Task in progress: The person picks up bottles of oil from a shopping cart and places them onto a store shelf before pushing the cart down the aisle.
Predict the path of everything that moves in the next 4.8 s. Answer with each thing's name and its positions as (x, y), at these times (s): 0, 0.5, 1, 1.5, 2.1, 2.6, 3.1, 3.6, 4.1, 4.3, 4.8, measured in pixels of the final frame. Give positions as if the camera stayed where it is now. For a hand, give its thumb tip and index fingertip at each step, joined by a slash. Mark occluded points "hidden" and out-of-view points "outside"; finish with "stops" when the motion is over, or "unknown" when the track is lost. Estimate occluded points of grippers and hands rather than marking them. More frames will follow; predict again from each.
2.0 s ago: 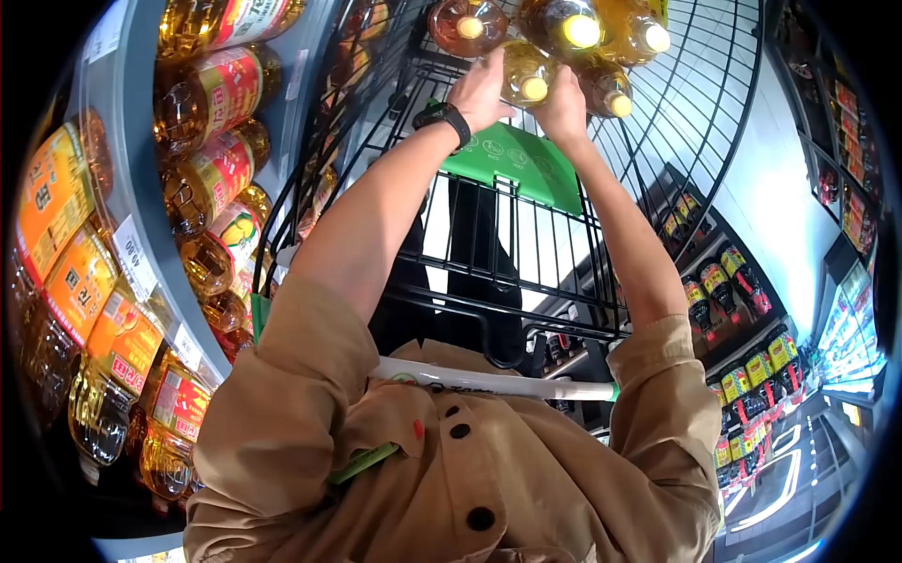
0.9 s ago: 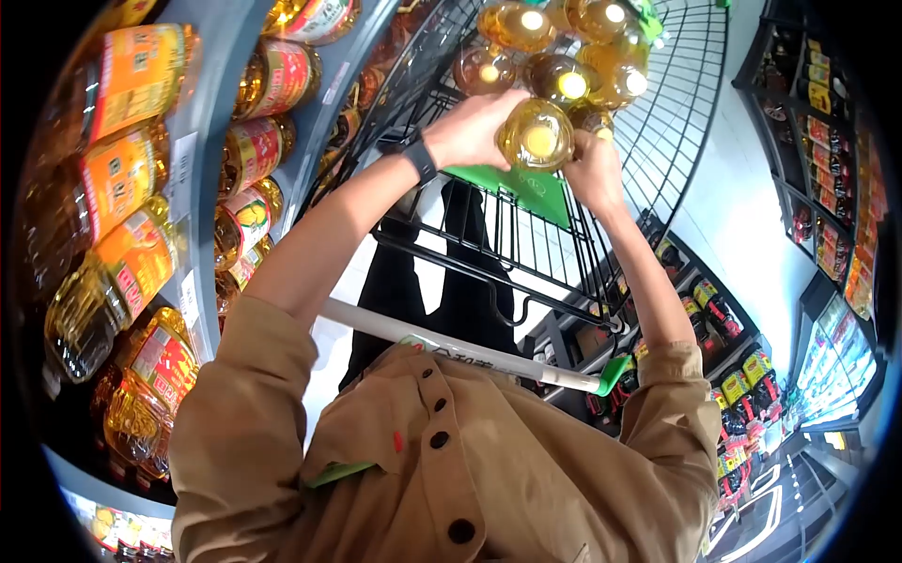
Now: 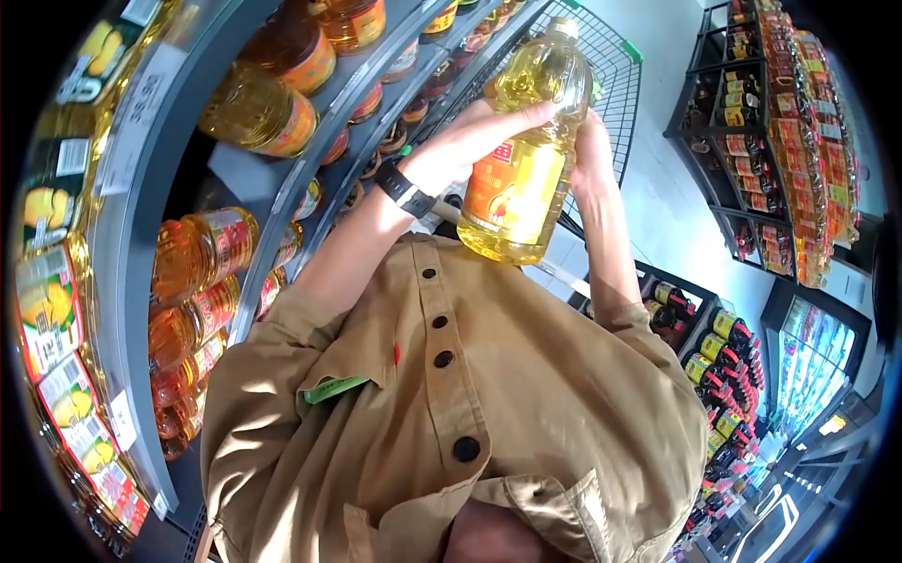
pale yellow oil bottle with orange label: (526, 152) (501, 144) (470, 140) (452, 139) (476, 143) (432, 148) (300, 231) (289, 217) (265, 196) (242, 197) (210, 186)
left hand: (550, 107)/(557, 118) (490, 95)/(505, 99) (447, 86)/(470, 99) (452, 96)/(462, 90) (497, 120)/(482, 89) (449, 169)/(400, 108) (276, 229)/(267, 197) (333, 242)/(258, 211) (268, 219)/(203, 208) (257, 213)/(193, 201) (238, 204)/(185, 195)
right hand: (563, 98)/(549, 89) (538, 84)/(497, 84) (502, 75)/(466, 75) (466, 82)/(442, 81) (488, 85)/(471, 87) (424, 70)/(407, 73) (314, 265)/(280, 190) (342, 264)/(297, 198) (287, 222)/(269, 158) (262, 212)/(247, 164) (241, 206)/(246, 164)

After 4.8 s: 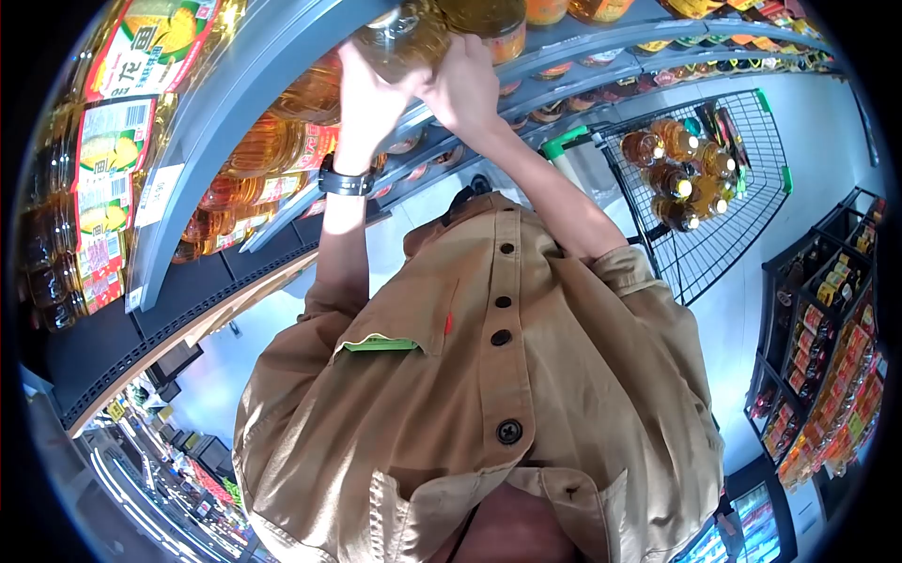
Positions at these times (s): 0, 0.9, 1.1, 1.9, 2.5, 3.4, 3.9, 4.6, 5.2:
pale yellow oil bottle with orange label: (403, 37) (411, 40) (413, 44) (418, 45) stops
black wire shopping cart with green trim: (691, 183) (691, 183) (691, 183) (691, 183) (691, 183) (698, 192) (709, 197) (722, 177) (747, 164)
left hand: (424, 69)/(375, 27) outside outside outside (425, 26)/(394, 13) (613, 189)/(612, 185) (641, 189)/(638, 182) (667, 154)/(667, 155) (696, 146)/(692, 144)
right hand: (415, 74)/(446, 43) (434, 94)/(453, 56) (427, 93)/(453, 50) (433, 99)/(459, 55) (595, 197)/(609, 176) (660, 271)/(662, 279) (673, 260)/(676, 274) (700, 241)/(705, 246) (724, 228)/(729, 235)

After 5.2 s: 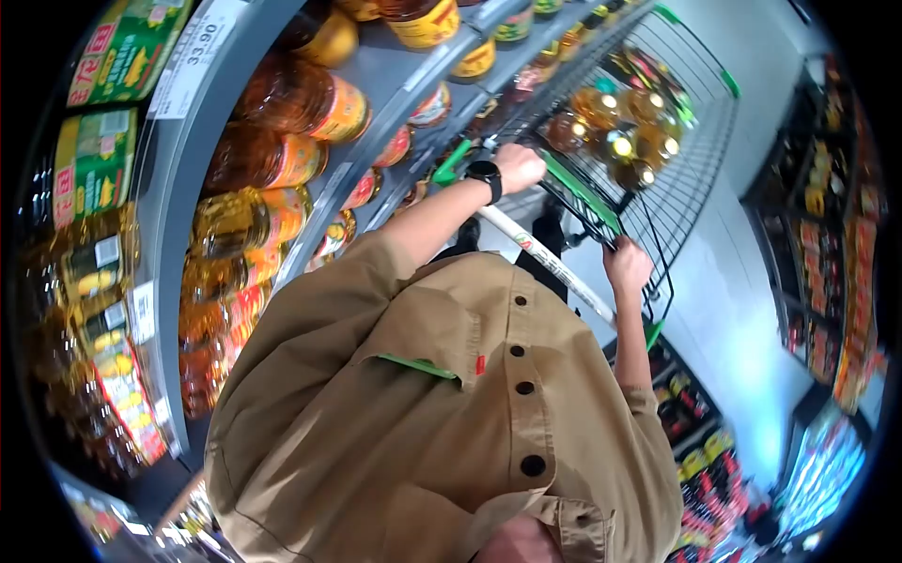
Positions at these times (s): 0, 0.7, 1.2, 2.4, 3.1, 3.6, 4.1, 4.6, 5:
dark amber oil bottle with yellow cap and yellow-green label: (612, 145) (612, 145) (612, 145) (612, 145) (636, 123) (657, 114) (699, 115) (666, 142) (673, 137)
black wire shopping cart with green trim: (617, 148) (655, 118) (647, 118) (654, 107) stops
left hand: (531, 175)/(527, 175) (571, 151)/(572, 146) (580, 135)/(576, 136) (626, 155)/(617, 143) (619, 140)/(609, 119) (637, 128)/(649, 88) (725, 98)/(720, 82) (709, 100)/(702, 97) (699, 94)/(678, 64)
right hand: (604, 244)/(616, 248) (641, 216)/(651, 212) (646, 206)/(655, 206) (650, 142)/(656, 134) (648, 139)/(647, 130) (672, 130)/(666, 122) (741, 105)/(731, 114) (716, 103)/(695, 90) (717, 88)/(691, 69)

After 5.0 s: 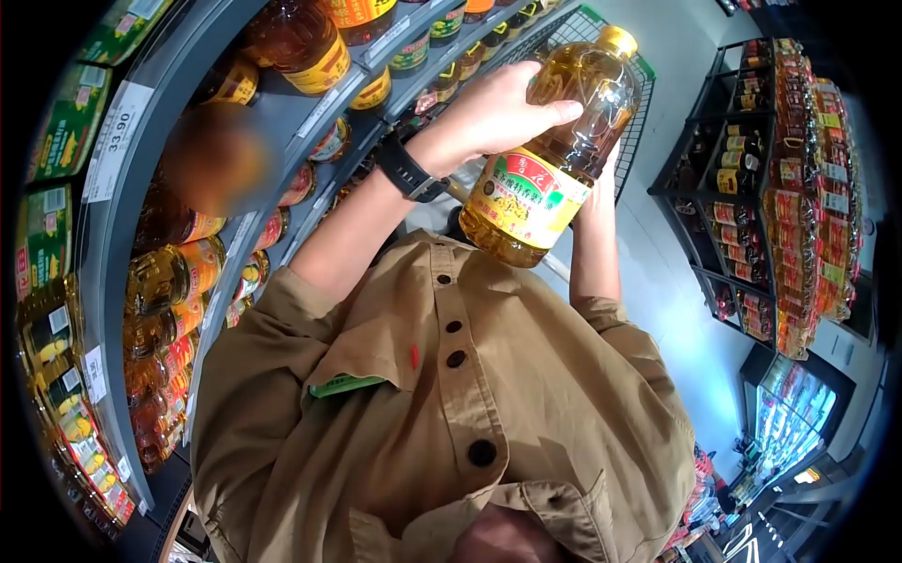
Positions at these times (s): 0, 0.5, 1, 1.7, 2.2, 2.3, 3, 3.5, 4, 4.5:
dark amber oil bottle with yellow cap and yellow-green label: (550, 152) (549, 162) (521, 158) (583, 185) (622, 193) (627, 194) (625, 174) (613, 171) (610, 139) (617, 116)
left hand: (570, 110)/(554, 81) (583, 118)/(528, 101) (524, 93)/(537, 109) (627, 175)/(607, 135) (658, 194)/(637, 153) (660, 194)/(639, 149) (657, 163)/(643, 141) (642, 152)/(629, 141) (534, 118)/(542, 120) (472, 200)/(460, 195)
right hand: (600, 96)/(572, 82) (583, 93)/(551, 81) (560, 97)/(528, 87) (636, 136)/(611, 118) (672, 171)/(663, 150) (673, 169)/(664, 150) (652, 147)/(642, 134) (636, 139)/(628, 131) (676, 144)/(663, 137) (650, 119)/(642, 117)

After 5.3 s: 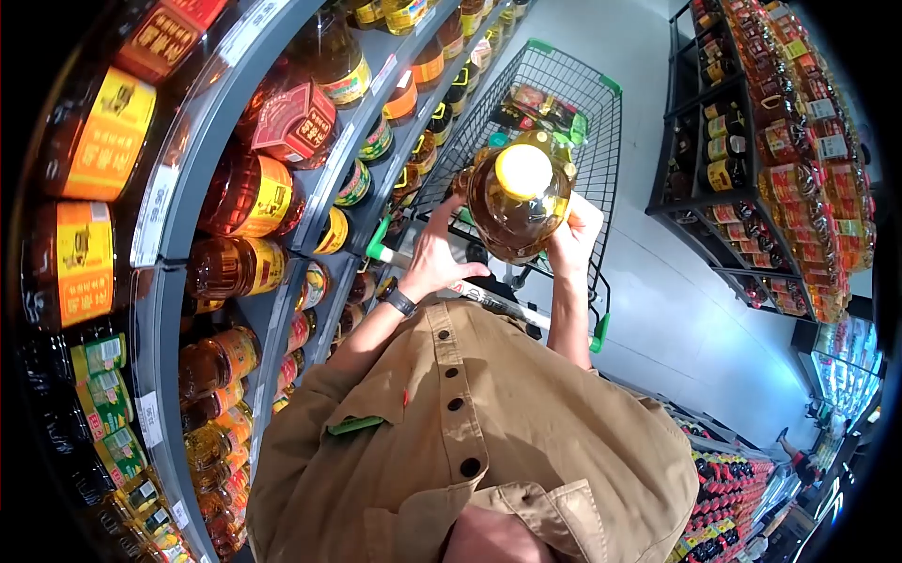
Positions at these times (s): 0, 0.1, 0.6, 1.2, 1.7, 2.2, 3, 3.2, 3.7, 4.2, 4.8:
dark amber oil bottle with yellow cap and yellow-green label: (517, 201) (523, 184) (539, 117) (505, 86) (467, 20) outside outside (370, 6) (373, 2) (378, 2) (378, 22)
black wire shopping cart with green trim: (519, 176) (541, 124) stops
left hand: (487, 273)/(457, 199) (514, 251)/(466, 154) (554, 183)/(499, 101) (525, 123)/(472, 74) (464, 42)/outside (420, 24)/outside outside outside outside outside outside
right hand: (541, 204)/(535, 196) (547, 187)/(542, 186) (562, 118)/(554, 120) (535, 85)/(523, 68) (495, 27)/(487, 16) outside outside outside (394, 20)/outside (356, 14)/outside (350, 25)/outside

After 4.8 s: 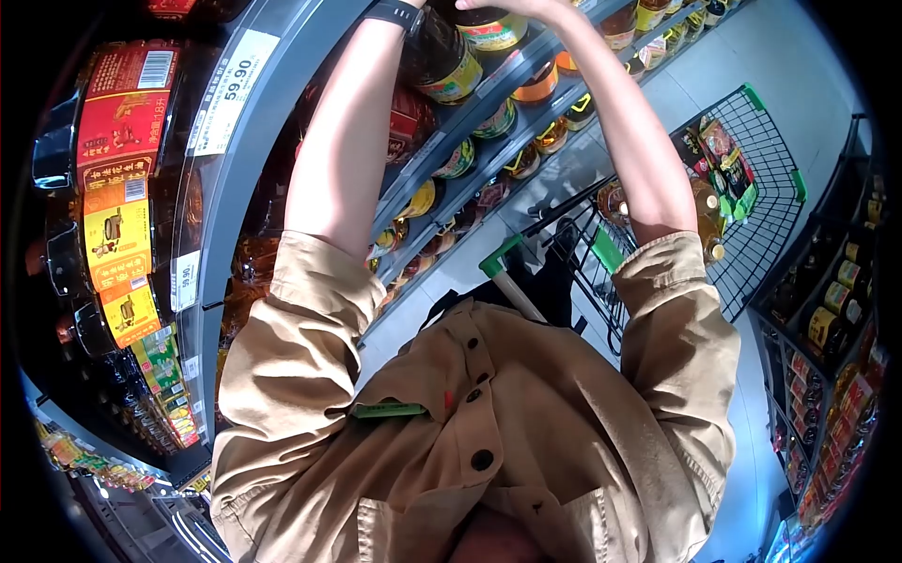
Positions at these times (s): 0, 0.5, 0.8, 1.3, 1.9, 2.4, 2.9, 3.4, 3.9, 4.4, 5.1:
dark amber oil bottle with yellow cap and yellow-green label: (489, 20) (488, 27) (478, 28) (506, 45) hidden hidden hidden hidden hidden hidden hidden
black wire shopping cart with green trim: (669, 214) (669, 214) (669, 214) (659, 254) (639, 253) (638, 260) (651, 291) (641, 303) (601, 303) (576, 312) (569, 321)
left hand: outside outside outside outside (551, 289)/(559, 267) (546, 289)/(553, 266) (544, 310)/(552, 283) (531, 326)/(538, 299) (498, 339)/(503, 313) (470, 347)/(474, 328) (473, 338)/(481, 319)
right hand: outside outside (478, 11)/outside (527, 274)/(543, 256) (564, 304)/(581, 299) (559, 303)/(570, 295) (552, 329)/(564, 319) (640, 330)/(652, 321) (633, 302)/(656, 284) (602, 304)/(628, 308) (582, 321)/(603, 309)

